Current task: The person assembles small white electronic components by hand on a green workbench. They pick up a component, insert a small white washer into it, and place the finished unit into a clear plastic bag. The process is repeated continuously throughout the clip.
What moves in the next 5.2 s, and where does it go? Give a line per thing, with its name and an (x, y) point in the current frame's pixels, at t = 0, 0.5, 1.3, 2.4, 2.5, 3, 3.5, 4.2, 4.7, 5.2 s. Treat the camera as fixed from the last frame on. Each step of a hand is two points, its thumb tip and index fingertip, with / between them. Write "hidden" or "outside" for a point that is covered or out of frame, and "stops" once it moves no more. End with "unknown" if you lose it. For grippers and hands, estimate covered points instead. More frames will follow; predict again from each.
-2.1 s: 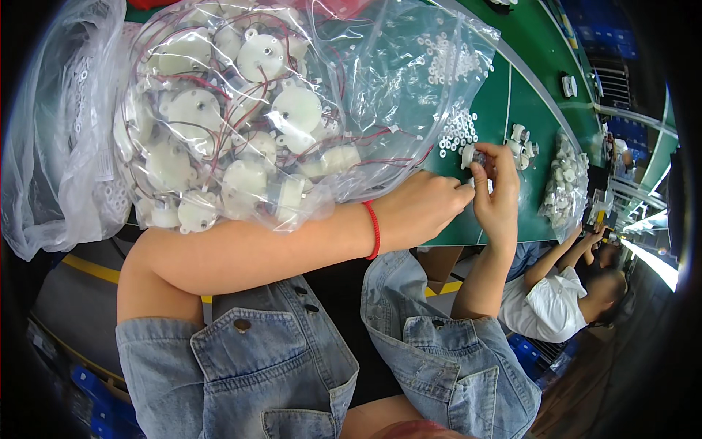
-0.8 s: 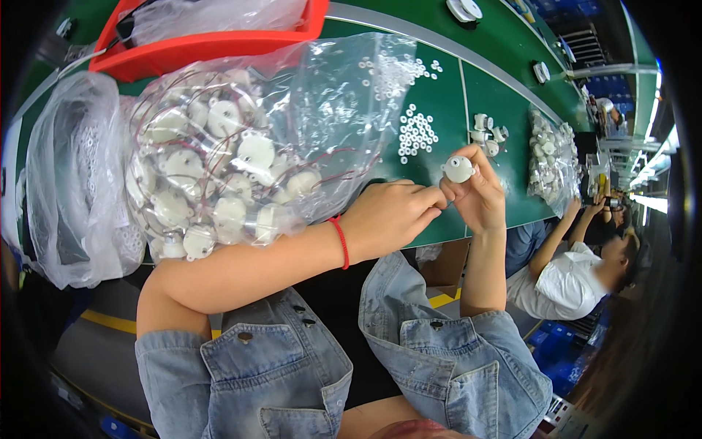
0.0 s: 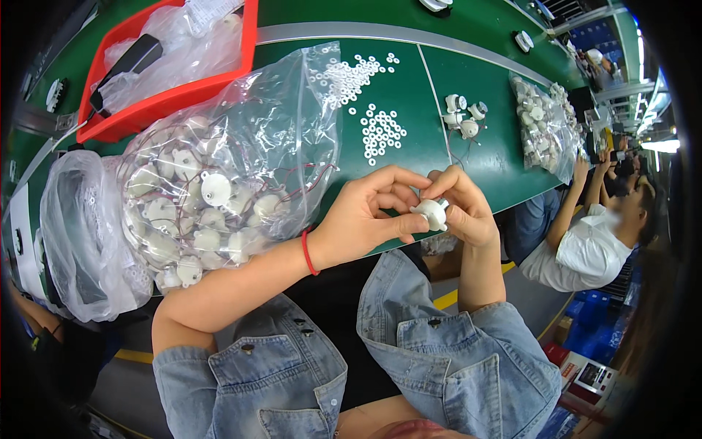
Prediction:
small white motor with wires: (431, 214) (427, 241) (483, 129) (484, 121) stops
small white motor with wires: (269, 205) (269, 205) (269, 205) (312, 164) (331, 166) (529, 156) (419, 189) (427, 143) (416, 142) (417, 144)
left hand: (423, 226)/(426, 188) (414, 248)/(413, 232) (412, 220)/(413, 213) (409, 237)/(417, 231) (407, 237)/(411, 234) (416, 228)/(421, 221) (411, 213)/(416, 159) (404, 200)/(406, 184) (409, 199)/(411, 182) (410, 204)/(415, 187)
right hand: (455, 212)/(427, 192) (446, 253)/(428, 230) (485, 126)/(491, 124) (314, 179)/(306, 148) (334, 166)/(324, 139) (539, 160)/(512, 130) (429, 199)/(412, 177) (435, 145)/(429, 136) (419, 139)/(422, 131) (417, 137)/(423, 137)

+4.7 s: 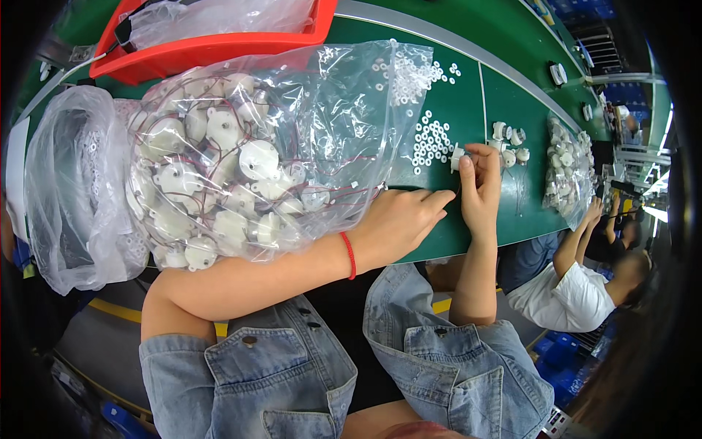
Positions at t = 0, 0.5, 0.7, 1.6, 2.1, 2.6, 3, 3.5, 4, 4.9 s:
small white motor with wires: (458, 159) (459, 161) (460, 162) (458, 159) (499, 151) (497, 145) stops
small white motor with wires: (315, 198) (315, 198) (315, 198) (315, 198) (315, 198) (315, 198) (324, 198) (515, 181) (490, 187) (464, 186)
left hand: (442, 215)/(447, 198) (441, 219)/(448, 203) (441, 219)/(447, 204) (441, 226)/(446, 212) (436, 224)/(440, 210) (426, 230)/(432, 222) (432, 233)/(436, 225) (427, 238)/(433, 231) (438, 191)/(441, 200) (433, 252)/(431, 243)
right hand: (462, 157)/(465, 149) (458, 153)/(463, 155) (458, 153)/(464, 156) (451, 156)/(463, 155) (492, 150)/(502, 144) (359, 186)/(348, 177) (340, 212)/(326, 180) (535, 188)/(511, 150) (495, 200)/(498, 177) (458, 192)/(459, 159)

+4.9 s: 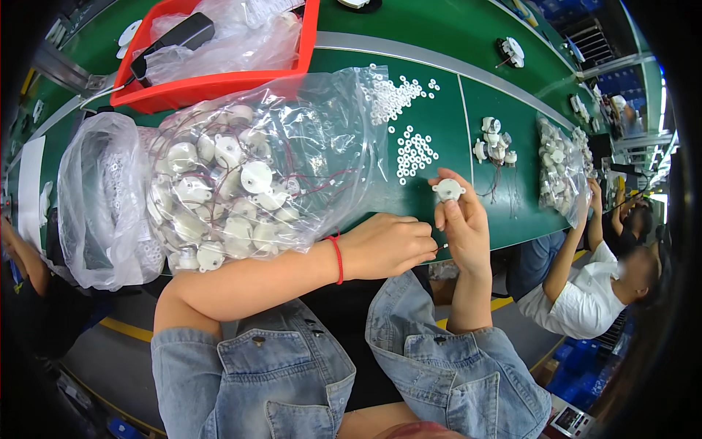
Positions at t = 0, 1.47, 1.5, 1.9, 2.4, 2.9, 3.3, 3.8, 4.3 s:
small white motor with wires: (449, 191) (449, 154) (449, 154) (446, 153) (445, 151) (515, 155) hidden hidden hidden
small white motor with wires: hidden hidden hidden hidden hidden hidden hidden (266, 180) (288, 174)
left hand: (427, 258)/(425, 251) (439, 240)/(447, 225) (438, 240)/(446, 225) (437, 240)/(446, 226) (439, 242)/(449, 226) (431, 245)/(442, 231) (431, 246)/(440, 233) (429, 240)/(437, 234) (423, 253)/(430, 246)
right hand: (445, 199)/(445, 168) (452, 147)/(457, 148) (452, 147)/(457, 148) (449, 147)/(458, 152) (442, 148)/(457, 148) (516, 150)/(520, 154) (518, 135)/(531, 134) (300, 196)/(274, 165) (293, 205)/(291, 164)

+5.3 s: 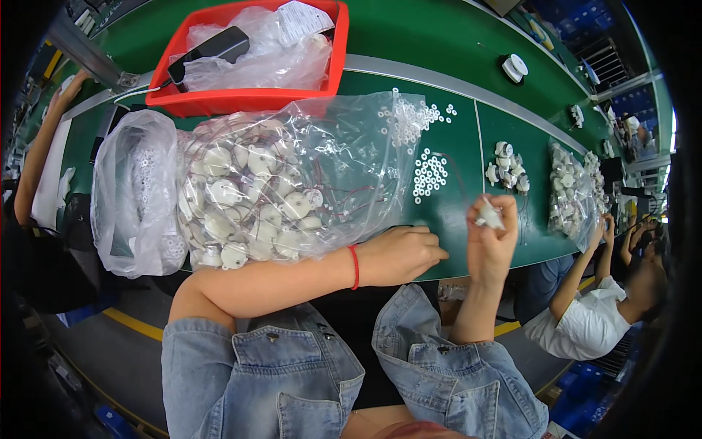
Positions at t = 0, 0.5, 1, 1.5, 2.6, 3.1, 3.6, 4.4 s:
small white motor with wires: (489, 216) (455, 217) (462, 188) (458, 181) (456, 184) (456, 182) (453, 181) (527, 180)
left hand: (432, 264)/(444, 253) (438, 233)/(451, 193) (441, 242)/(441, 233) (443, 253)/(447, 245) (449, 259)/(444, 253) (450, 260)/(440, 256) (453, 260)/(441, 255) (440, 250)/(454, 232)
right hand: (477, 229)/(491, 201) (451, 231)/(450, 202) (461, 194)/(469, 186) (461, 179)/(463, 175) (457, 180)/(461, 176) (454, 177)/(461, 180) (448, 181)/(459, 176) (534, 175)/(534, 177)

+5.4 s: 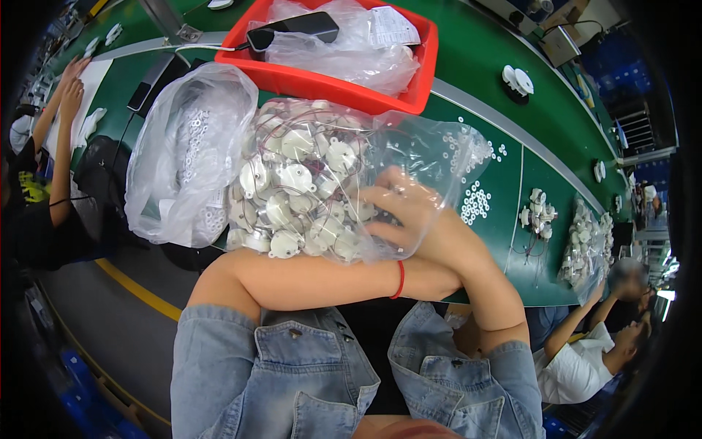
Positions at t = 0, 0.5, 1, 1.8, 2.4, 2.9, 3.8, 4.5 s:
small white motor with wires: (361, 205) (454, 210) (521, 266) (497, 230) (498, 220) (501, 218) (496, 219) (492, 217)
left hand: (459, 288)/(465, 283) (463, 285)/(466, 280) (473, 294)/(495, 239) (454, 301)/(451, 295) stops
right hand: (374, 225)/(362, 195) (443, 223)/(453, 192) (541, 275)/(514, 249) (503, 230)/(501, 222) (506, 217)/(501, 217) (511, 210)/(503, 220) (502, 214)/(500, 214) (493, 212)/(499, 216)

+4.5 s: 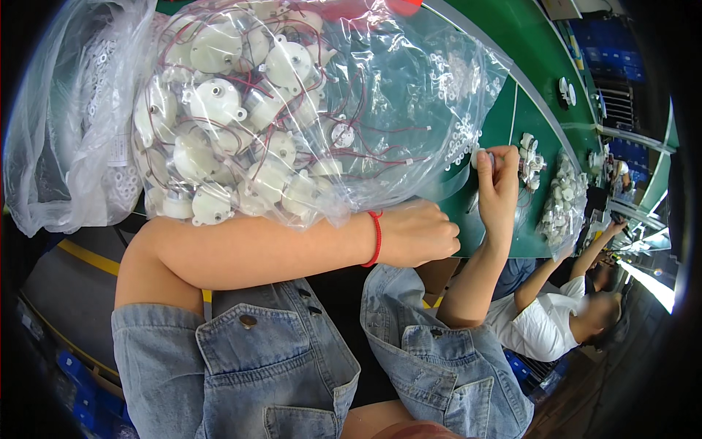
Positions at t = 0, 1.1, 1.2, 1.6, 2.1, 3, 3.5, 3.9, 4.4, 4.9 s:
small white motor with wires: (482, 159) (500, 176) (502, 179) (544, 184) hidden hidden hidden hidden hidden hidden
small white motor with wires: (341, 134) (341, 134) (341, 134) (341, 134) (341, 134) (465, 146) (477, 219) (482, 204) (477, 212) (458, 197)
left hand: (431, 248)/(432, 245) (427, 246)/(430, 239) (426, 246)/(429, 239) (425, 245)/(429, 239) (432, 248)/(426, 240) (432, 247)/(431, 243) (455, 232)/(489, 193) (455, 208)/(479, 168) (469, 221)/(477, 206) (450, 258)/(443, 242)
right hand: (482, 153)/(488, 158) (517, 176)/(502, 173) (521, 178)/(507, 177) (552, 175)/(545, 174) (537, 151)/(543, 149) (439, 158)/(457, 131) (464, 230)/(478, 202) (455, 212)/(484, 187) (453, 206)/(472, 186) (440, 195)/(456, 189)

